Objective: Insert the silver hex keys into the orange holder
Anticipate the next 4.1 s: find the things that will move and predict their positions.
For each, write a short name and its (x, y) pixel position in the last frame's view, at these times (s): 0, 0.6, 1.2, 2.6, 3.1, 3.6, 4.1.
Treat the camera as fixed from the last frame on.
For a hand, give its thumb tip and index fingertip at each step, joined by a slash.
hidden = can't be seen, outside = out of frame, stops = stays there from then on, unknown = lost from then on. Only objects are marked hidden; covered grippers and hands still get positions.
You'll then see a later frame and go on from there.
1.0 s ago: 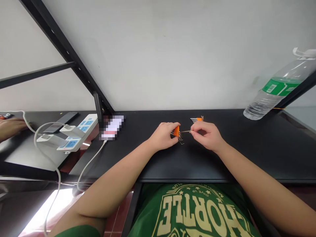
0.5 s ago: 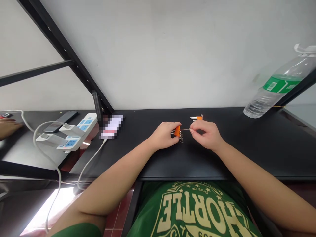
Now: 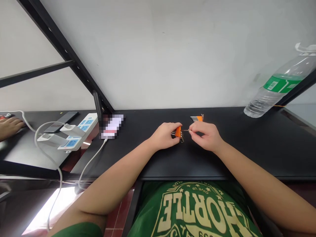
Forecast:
orange hex key holder: (178, 132) (180, 133) (176, 125) (179, 131) (179, 133) (178, 128) (174, 123)
silver hex key: hidden hidden (183, 137) (186, 131) (185, 131) (182, 129) hidden
left hand: (178, 137)/(184, 127) (180, 138)/(185, 127) (176, 131)/(179, 120) (178, 137)/(183, 128) (177, 138)/(184, 129) (177, 133)/(181, 123) (175, 128)/(177, 117)
right hand: (192, 133)/(194, 137) (185, 133)/(187, 136) (187, 139)/(187, 141) (191, 136)/(195, 138) (191, 133)/(188, 136) (184, 136)/(181, 138) (180, 146)/(181, 149)

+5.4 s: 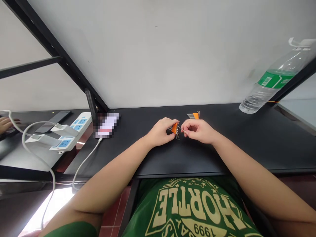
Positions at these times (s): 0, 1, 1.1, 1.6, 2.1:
right hand: (186, 135)/(187, 134) (188, 132)/(190, 131) (189, 132)/(190, 132) (185, 130)/(184, 133) (182, 127)/(182, 131)

